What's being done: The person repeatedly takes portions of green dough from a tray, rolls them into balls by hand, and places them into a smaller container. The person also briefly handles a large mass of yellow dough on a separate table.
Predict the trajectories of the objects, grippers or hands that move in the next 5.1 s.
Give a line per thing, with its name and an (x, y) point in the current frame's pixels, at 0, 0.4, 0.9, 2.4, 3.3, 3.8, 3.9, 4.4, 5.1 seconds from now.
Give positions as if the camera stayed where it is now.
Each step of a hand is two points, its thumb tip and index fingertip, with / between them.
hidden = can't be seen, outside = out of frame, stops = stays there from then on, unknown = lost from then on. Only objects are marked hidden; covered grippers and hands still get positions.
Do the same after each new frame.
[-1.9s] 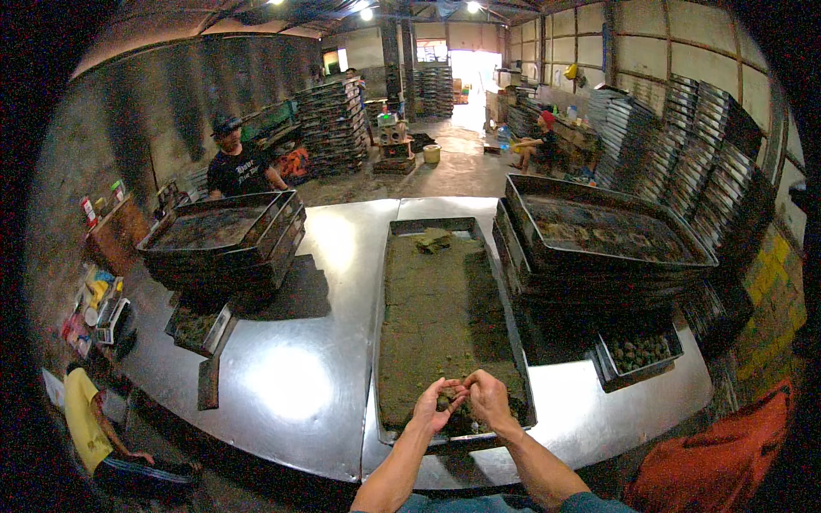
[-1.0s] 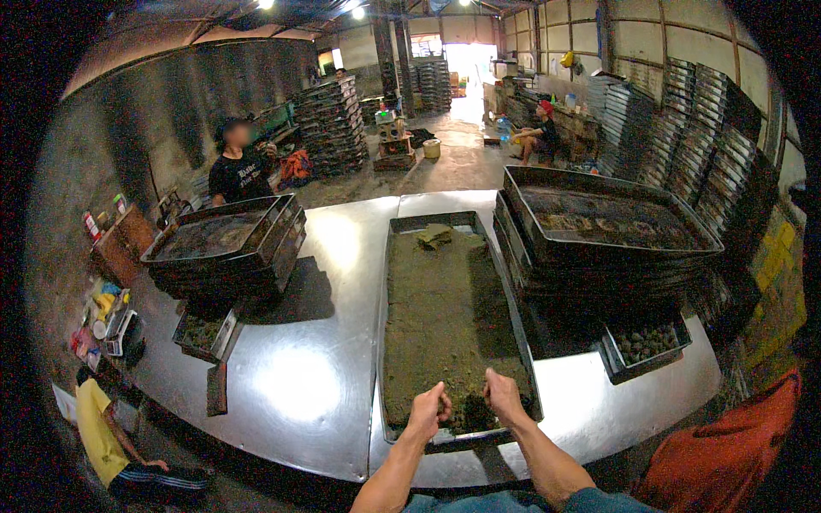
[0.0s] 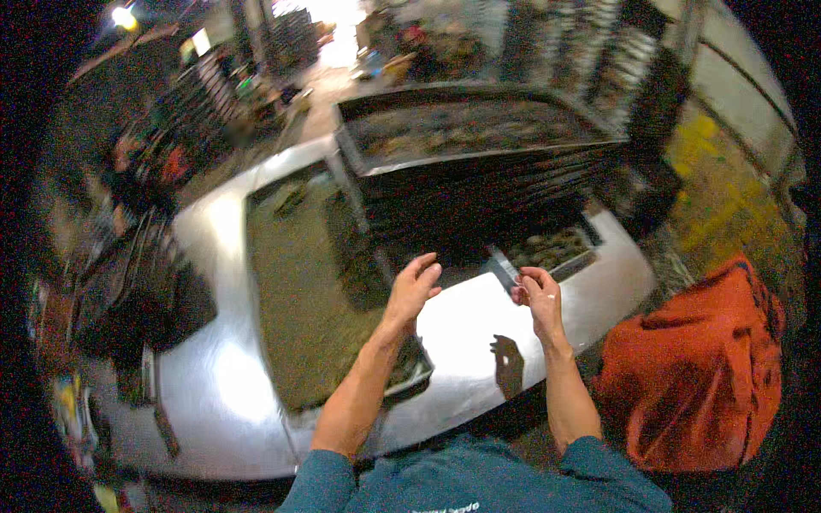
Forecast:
left hand: (438, 266)/(434, 256) (271, 378)/(277, 372) (298, 404)/(303, 398) (339, 369)/(351, 368) (337, 329)/(343, 343) (349, 350)/(350, 356) (347, 349)/(353, 356) (339, 349)/(352, 348) (349, 354)/(356, 361)
right hand: (525, 276)/(522, 271) (356, 390)/(338, 396) (356, 389)/(344, 390) (386, 361)/(367, 351) (370, 340)/(378, 330) (366, 347)/(380, 336) (370, 343)/(383, 335) (365, 341)/(381, 340) (378, 347)/(387, 337)

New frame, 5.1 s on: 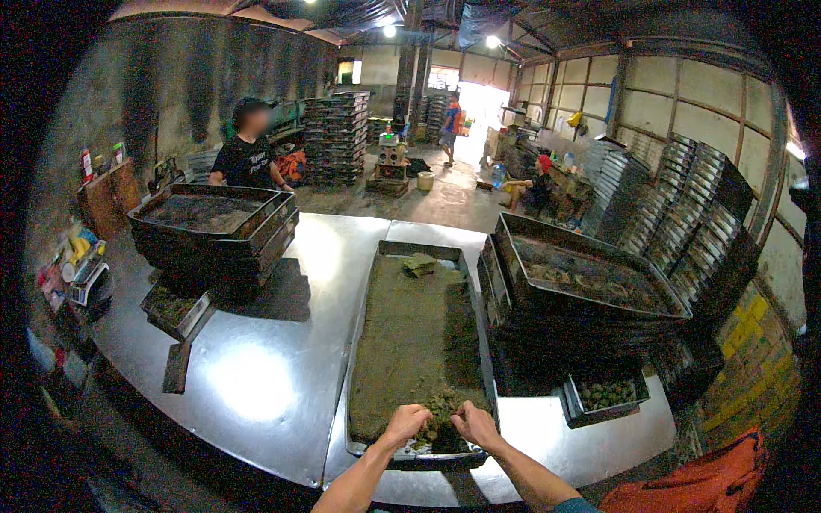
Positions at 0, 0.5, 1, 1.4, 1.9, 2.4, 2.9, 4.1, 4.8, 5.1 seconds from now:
green dough ball: (459, 416) (465, 411) (457, 416) (457, 417) (456, 418) (479, 411) (467, 416) (465, 419) (458, 426) (461, 418)
left hand: (428, 413)/(428, 422) (427, 404)/(425, 411) (425, 413)/(423, 415) (429, 408)/(423, 416) (430, 408)/(426, 421) (433, 401)/(436, 412) (436, 404)/(436, 411) (437, 398)/(432, 405) (429, 402)/(431, 414) (425, 403)/(428, 416)
right hand: (453, 418)/(463, 413) (463, 404)/(468, 408) (449, 415)/(459, 413) (454, 409)/(459, 422) (453, 417)/(457, 417) (482, 396)/(476, 398) (456, 412)/(462, 410) (460, 414)/(467, 417) (453, 425)/(459, 425) (456, 413)/(460, 419)

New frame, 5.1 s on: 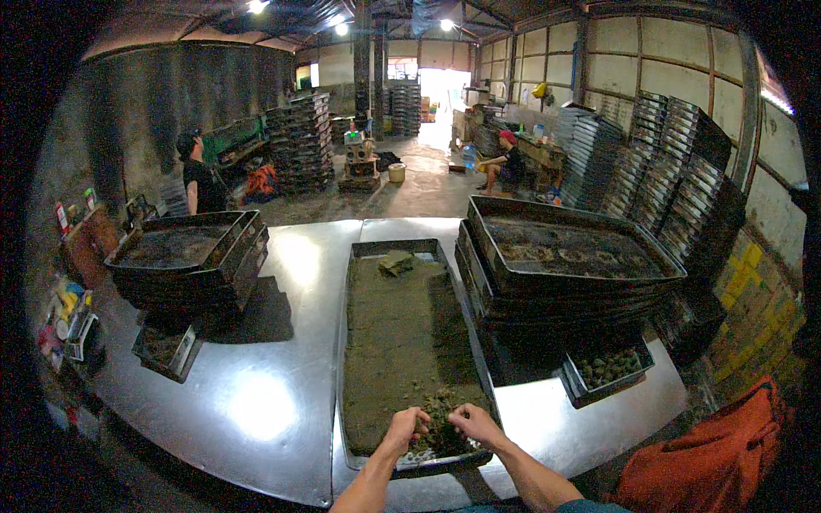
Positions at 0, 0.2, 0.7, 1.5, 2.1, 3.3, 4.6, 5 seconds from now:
green dough ball: (419, 425) (416, 422) (424, 426) (407, 423) (366, 433) (389, 429) hidden hidden
green dough ball: (460, 416) (473, 415) (430, 415) (462, 398) hidden (457, 408) hidden hidden
left hand: (420, 407)/(425, 420) (417, 406)/(423, 416) (418, 399)/(437, 404) (403, 400)/(415, 414) (363, 413)/(371, 424) (382, 412)/(394, 421) (414, 408)/(402, 394) (392, 430)/(392, 422)
right hand: (454, 412)/(460, 417) (470, 402)/(466, 406) (438, 421)/(430, 403) (466, 380)/(457, 387) (433, 380)/(434, 369) (459, 395)/(451, 402) (434, 393)/(432, 379) (429, 454)/(410, 453)

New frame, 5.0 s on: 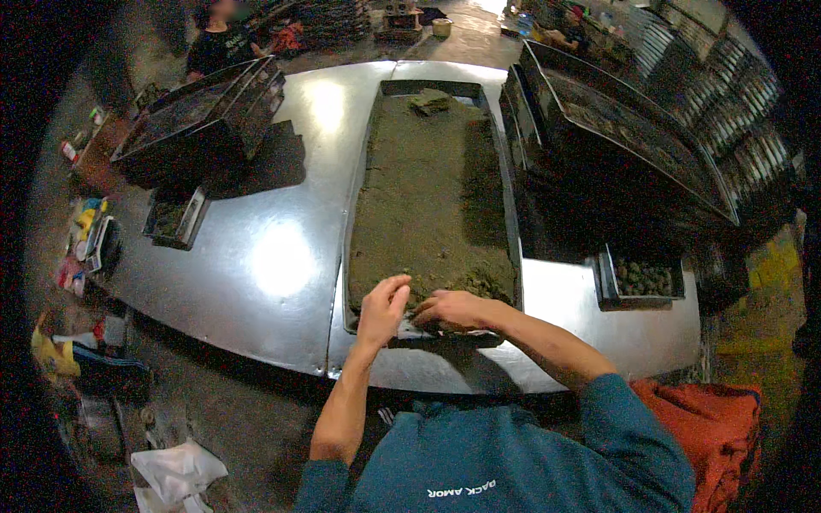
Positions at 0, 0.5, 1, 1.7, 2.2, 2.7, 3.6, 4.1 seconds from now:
left hand: (405, 291)/(406, 281) (382, 304)/(385, 296) (429, 251)/(450, 264) (472, 249)/(456, 270) (481, 270)/(472, 276) (466, 268)/(465, 268) (447, 274)/(445, 284) (457, 265)/(466, 275)
right hand: (442, 325)/(421, 320) (503, 328)/(502, 326) (444, 292)/(440, 269) (479, 271)/(486, 271) (466, 291)/(474, 296) (469, 285)/(472, 284) (484, 275)/(484, 282) (469, 285)/(467, 276)

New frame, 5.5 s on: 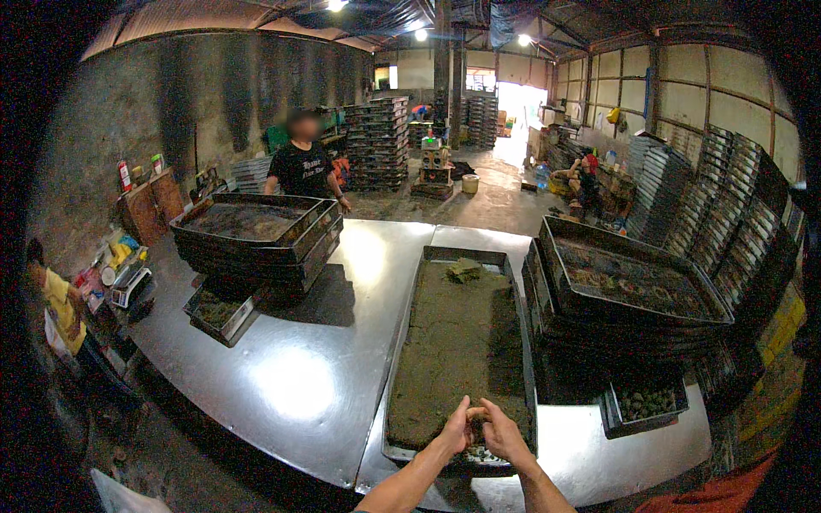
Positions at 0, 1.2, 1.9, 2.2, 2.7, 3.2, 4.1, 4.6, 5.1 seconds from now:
green dough ball: (468, 422) (446, 423) (446, 422) (447, 421) (445, 419) hidden hidden hidden hidden
green dough ball: (478, 414) (504, 426) (504, 426) (489, 430) (478, 426) hidden hidden hidden hidden
left hand: (468, 398)/(487, 410) (448, 404)/(455, 413) (458, 402)/(458, 419) (447, 402)/(454, 415) (444, 401)/(449, 414) (598, 390)/(598, 400) (378, 457)/(385, 454) (382, 458)/(390, 457) (459, 425)/(464, 436)
right hand: (487, 424)/(490, 403) (509, 412)/(500, 418) (512, 407)/(502, 416) (494, 415)/(491, 423) (485, 417)/(481, 426) (622, 425)/(624, 421) (512, 450)/(514, 448) (509, 463)/(506, 453) (499, 439)/(499, 427)

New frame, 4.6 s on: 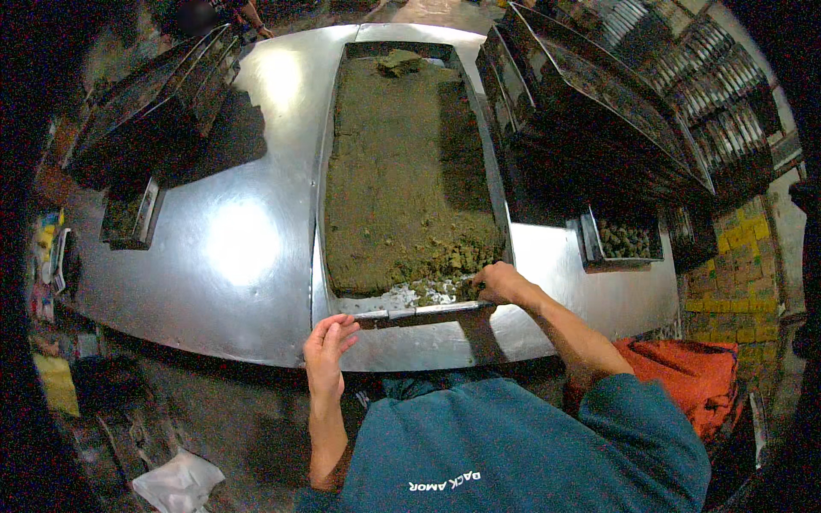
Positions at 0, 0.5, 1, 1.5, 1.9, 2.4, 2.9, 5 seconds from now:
green dough ball: hidden hidden hidden hidden (448, 256) (432, 260) (415, 263) (401, 249)
left hand: (334, 325)/(344, 318) (420, 260)/(427, 271) (429, 213)/(432, 236) (434, 235)/(417, 245) (453, 238)/(450, 247) (429, 230)/(430, 247) (422, 245)/(427, 246) (401, 220)/(405, 239)
right hand: (483, 298)/(477, 285) (470, 272)/(467, 255) (447, 258)/(433, 226) (472, 241)/(481, 252) (466, 245)/(464, 241) (460, 245)/(464, 243) (462, 246)/(458, 250) (473, 237)/(463, 250)

